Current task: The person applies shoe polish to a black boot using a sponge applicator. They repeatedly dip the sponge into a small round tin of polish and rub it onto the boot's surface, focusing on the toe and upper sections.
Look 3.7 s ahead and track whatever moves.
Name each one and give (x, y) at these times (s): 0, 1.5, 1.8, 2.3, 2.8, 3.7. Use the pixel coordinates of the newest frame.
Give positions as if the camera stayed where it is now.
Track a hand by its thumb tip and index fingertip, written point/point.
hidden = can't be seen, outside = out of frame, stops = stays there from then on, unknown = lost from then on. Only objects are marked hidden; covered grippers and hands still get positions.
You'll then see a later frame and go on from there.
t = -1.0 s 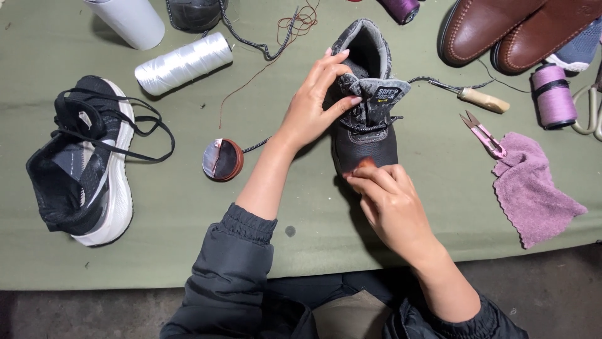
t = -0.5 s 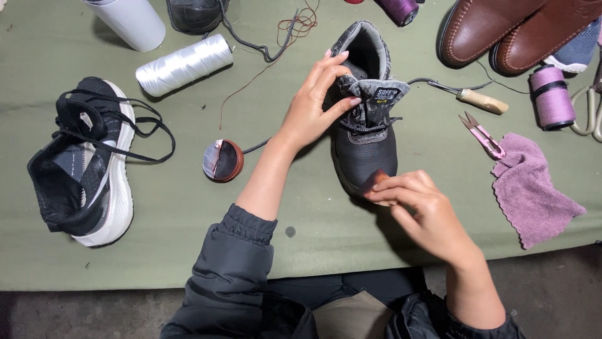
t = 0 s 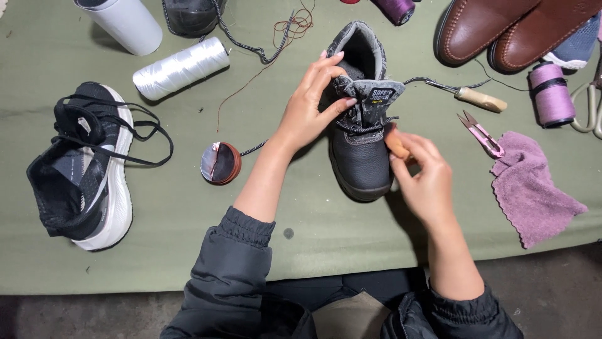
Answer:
orange sponge applicator with black stain: (397, 145) (432, 168) (422, 166) (412, 167) (397, 150) (408, 138)
small round shoe polish tin: (220, 163) (220, 163) (220, 163) (223, 158) (302, 131) (319, 141)
left hand: (352, 100)/(347, 81) (210, 176)/(154, 154) (239, 186)/(164, 149) (245, 172)/(183, 137) (323, 151)/(276, 113) (341, 161)/(286, 118)
right hand: (399, 156)/(396, 139) (459, 173)/(442, 168) (446, 172)/(428, 164) (434, 170)/(417, 162) (422, 156)/(408, 135) (432, 148)/(415, 118)

